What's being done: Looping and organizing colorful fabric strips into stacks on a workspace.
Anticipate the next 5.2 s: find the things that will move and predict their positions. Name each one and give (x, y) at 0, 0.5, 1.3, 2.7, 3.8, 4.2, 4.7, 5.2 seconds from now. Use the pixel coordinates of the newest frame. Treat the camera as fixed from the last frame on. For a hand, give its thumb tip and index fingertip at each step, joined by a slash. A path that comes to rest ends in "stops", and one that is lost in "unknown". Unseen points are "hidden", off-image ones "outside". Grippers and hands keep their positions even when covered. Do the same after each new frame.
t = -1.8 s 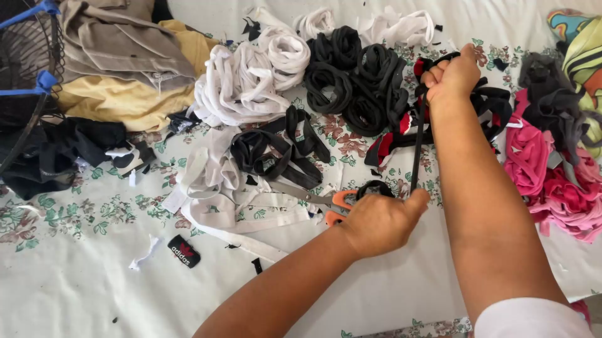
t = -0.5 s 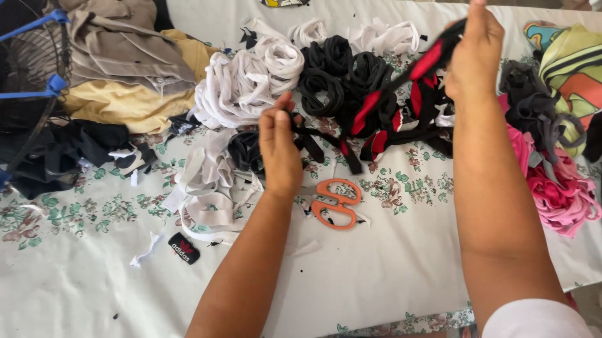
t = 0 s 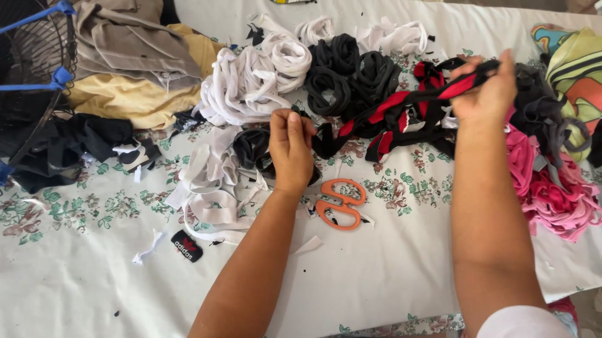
black and red fabric strip: (395, 105) (350, 130) (372, 150) (418, 146) (418, 155) (419, 163) (402, 137) (379, 119)
left hand: (293, 115)/(298, 119) (338, 125)/(342, 126) (340, 148)/(339, 112) (409, 205)/(384, 213) (429, 222)/(398, 234) (457, 255)/(417, 262) (393, 180)/(379, 185) (332, 139)/(311, 98)
right hand: (513, 48)/(488, 57) (351, 134)/(354, 138) (388, 130)/(386, 123) (450, 64)/(450, 55) (431, 55)/(427, 51) (401, 56)/(397, 53) (428, 60)/(427, 53) (402, 50)/(396, 42)

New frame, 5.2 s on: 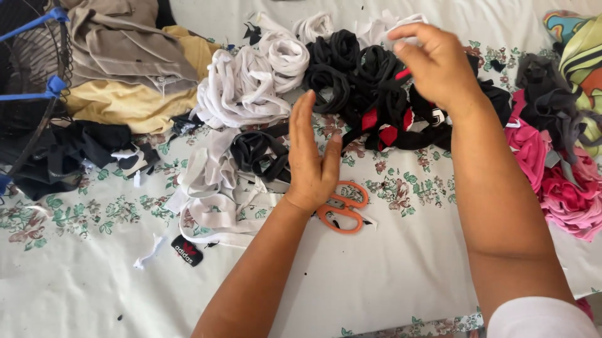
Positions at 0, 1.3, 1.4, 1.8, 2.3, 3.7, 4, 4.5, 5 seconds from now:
black and red fabric strip: (381, 115) (338, 100) (339, 99) (352, 106) (378, 138) (380, 113) (406, 140) (422, 158) (367, 119)
left hand: (332, 136)/(309, 95) (260, 109)/(257, 108) (265, 109)/(249, 104) (316, 125)/(291, 92) (362, 156)/(356, 140) (361, 148)/(340, 157) (376, 179)/(370, 180) (402, 215)/(390, 218) (346, 136)/(332, 104)
right hand: (403, 42)/(397, 34) (419, 87)/(418, 91) (406, 98)/(406, 96) (395, 110)/(391, 106) (395, 124)/(397, 117) (430, 64)/(425, 67) (450, 67)/(448, 69) (453, 73)/(452, 75) (387, 99)/(383, 93)

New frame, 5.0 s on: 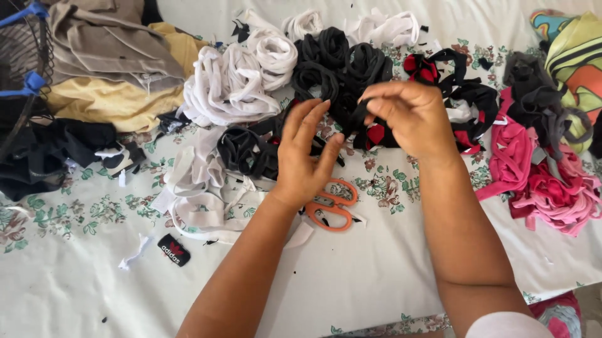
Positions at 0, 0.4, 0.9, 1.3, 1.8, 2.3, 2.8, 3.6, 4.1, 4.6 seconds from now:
black and red fabric strip: (357, 117) (343, 143) (351, 133) (346, 129) (346, 126) (344, 125) (344, 125) (346, 135) stops
left hand: (336, 134)/(322, 102) (335, 131)/(343, 123) (346, 139)/(345, 118) (346, 139)/(347, 130) (342, 136)/(340, 122) (338, 133)/(333, 126) (338, 134)/(336, 124) (334, 133)/(342, 125) (337, 133)/(336, 128) (335, 131)/(340, 129)
right hand: (377, 97)/(373, 90) (354, 133)/(348, 126) (363, 133)/(362, 129) (356, 127)/(351, 110) (355, 122)/(353, 82) (351, 122)/(347, 110) (354, 122)/(351, 120) (362, 126)/(359, 125) (351, 122)/(345, 108) (352, 129)/(351, 109)

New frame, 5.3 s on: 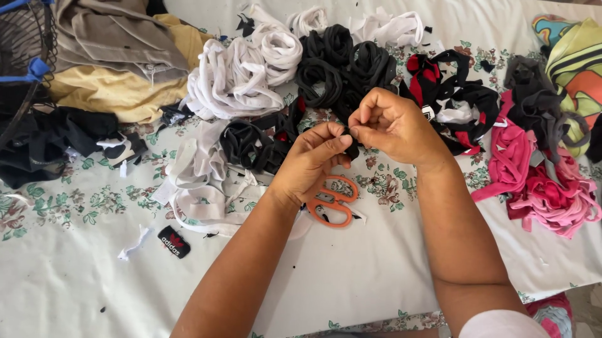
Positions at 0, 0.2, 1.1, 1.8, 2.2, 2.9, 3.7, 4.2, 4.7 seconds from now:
black and red fabric strip: (350, 141) (340, 139) (369, 130) (330, 126) (333, 127) (329, 123) (327, 131) (332, 133) (338, 131)
left hand: (344, 138)/(344, 137) (334, 129)/(335, 130) (340, 135)/(338, 129) (320, 122)/(310, 114) (323, 125)/(310, 111) (320, 121)/(320, 117) (319, 122)/(325, 118) (324, 126)/(327, 121) (322, 126)/(322, 122)
right hand: (356, 129)/(369, 121) (340, 126)/(341, 120) (406, 86)/(411, 85) (336, 131)/(333, 119) (338, 123)/(336, 120) (338, 122)/(336, 118) (328, 132)/(327, 126) (333, 128)/(335, 124) (347, 112)/(351, 115)

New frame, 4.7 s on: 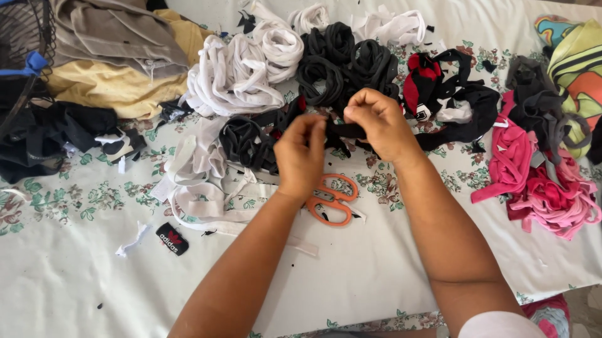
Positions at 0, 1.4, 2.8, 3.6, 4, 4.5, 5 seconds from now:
black and red fabric strip: (339, 130) (328, 131) (329, 139) (332, 128) (335, 130) (340, 133) (325, 125)
left hand: (322, 125)/(322, 120) (319, 125)/(322, 119) (309, 117)/(316, 122) (315, 115)/(317, 111) (330, 129)/(332, 123) (327, 133)/(331, 130) (286, 104)/(297, 106)
right hand: (348, 111)/(352, 114) (331, 125)/(333, 121) (336, 138)/(333, 133) (337, 127)/(336, 122) (339, 125)/(337, 121) (350, 115)/(347, 115) (334, 143)/(337, 119)

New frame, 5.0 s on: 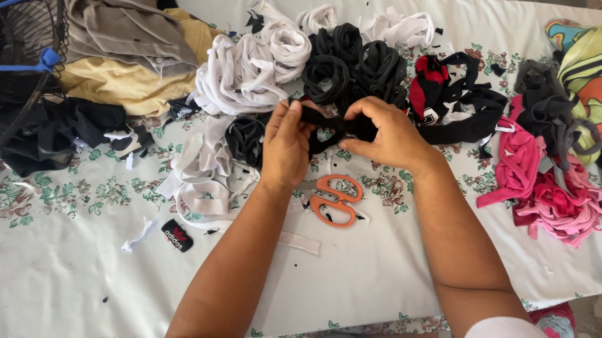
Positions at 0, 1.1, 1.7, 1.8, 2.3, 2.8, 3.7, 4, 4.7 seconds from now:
black and red fabric strip: (334, 125) (362, 127) (344, 130) (360, 128) (395, 121) (371, 127) (337, 128) (348, 118) (409, 138)
left hand: (295, 104)/(306, 105) (270, 103)/(274, 109) (294, 101)/(297, 110) (319, 109)/(321, 118) (384, 145)/(386, 146) (330, 123)/(331, 127) (318, 107)/(316, 109) (272, 98)/(277, 110) (384, 151)/(382, 157)
right hand: (343, 143)/(345, 119) (454, 85)/(443, 83) (366, 105)/(355, 113) (376, 88)/(372, 98) (411, 51)/(416, 72) (407, 60)/(413, 79) (341, 104)/(340, 104) (401, 104)/(397, 111) (436, 40)/(442, 65)

